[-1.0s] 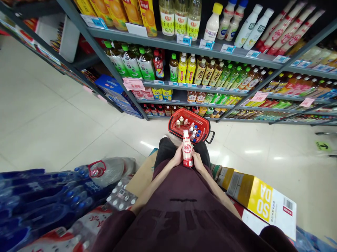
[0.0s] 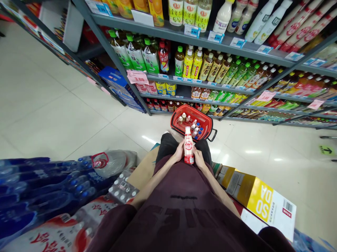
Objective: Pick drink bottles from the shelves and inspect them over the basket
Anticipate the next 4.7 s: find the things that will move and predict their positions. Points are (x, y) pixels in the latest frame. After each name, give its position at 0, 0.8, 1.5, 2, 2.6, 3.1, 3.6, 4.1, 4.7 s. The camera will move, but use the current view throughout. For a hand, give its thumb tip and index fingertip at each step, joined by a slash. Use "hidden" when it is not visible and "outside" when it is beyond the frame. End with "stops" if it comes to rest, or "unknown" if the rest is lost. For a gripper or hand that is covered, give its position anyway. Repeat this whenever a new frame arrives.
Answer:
left hand: (185, 139)/(192, 144) (186, 142)/(193, 146) (187, 142)/(193, 146) (189, 141)/(193, 143) (188, 141)/(190, 140) (185, 140)/(186, 138) (185, 142)/(187, 139) (183, 140)/(185, 142) (183, 141)/(185, 141)
right hand: (192, 149)/(191, 155) (193, 148)/(189, 155) (193, 148)/(190, 154) (194, 147)/(189, 150) (186, 153)/(192, 146) (192, 149)/(190, 148) (185, 155)/(187, 150) (185, 154)/(187, 149) (185, 154)/(187, 147)

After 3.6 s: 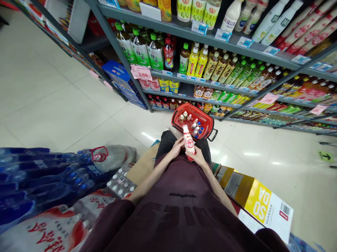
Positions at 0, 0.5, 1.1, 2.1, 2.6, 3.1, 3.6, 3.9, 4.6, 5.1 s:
white drink bottle with red label: (189, 143) (187, 142) (187, 142) (187, 142) (187, 142) (188, 142) (188, 143) (188, 143) (194, 149) (192, 150)
right hand: (186, 153)/(187, 148) (186, 152)/(187, 147) (185, 152)/(187, 146) (184, 153)/(187, 146) (184, 153)/(187, 146) (184, 152)/(187, 147) (186, 151)/(188, 147) (187, 150)/(188, 148) (198, 147)/(184, 155) (200, 146)/(184, 155)

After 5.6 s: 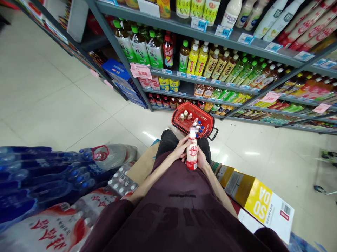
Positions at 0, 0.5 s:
right hand: (197, 144)/(184, 155) (188, 153)/(191, 144)

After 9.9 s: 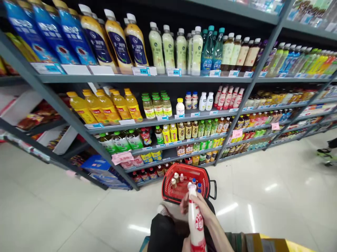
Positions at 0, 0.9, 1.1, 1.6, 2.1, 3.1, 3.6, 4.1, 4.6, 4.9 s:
white drink bottle with red label: (196, 223) (199, 215) (201, 214) (200, 218) (201, 218) (201, 217) (199, 217) (199, 221) (195, 203) (182, 165)
left hand: (206, 246)/(200, 232) (205, 247)/(196, 229) (206, 251)/(196, 229) outside/(202, 250) outside/(200, 245) outside/(193, 227) (200, 250)/(196, 235) (180, 243)/outside (197, 232)/(195, 222) (185, 185)/(183, 182)
right hand: (190, 194)/(185, 201) (205, 185)/(194, 192) (209, 185)/(196, 191) (208, 187)/(196, 188) (208, 187)/(196, 187) (209, 188)/(201, 186) (209, 188)/(203, 185) (209, 188)/(201, 186) (196, 181)/(194, 178) (181, 154)/(181, 155)

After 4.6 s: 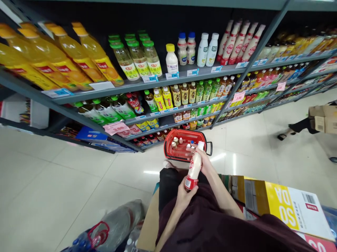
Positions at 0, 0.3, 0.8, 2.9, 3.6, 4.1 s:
white drink bottle with red label: (194, 167) (181, 139) (158, 108) (238, 49) hidden hidden
left hand: (197, 185)/(194, 177) (183, 151)/(181, 148) (157, 116)/(165, 118) unknown
right hand: (195, 148)/(193, 145) (177, 122)/(178, 124) (160, 84)/(159, 89) (237, 41)/(242, 41) (188, 123)/(191, 123) (161, 154)/(164, 152)

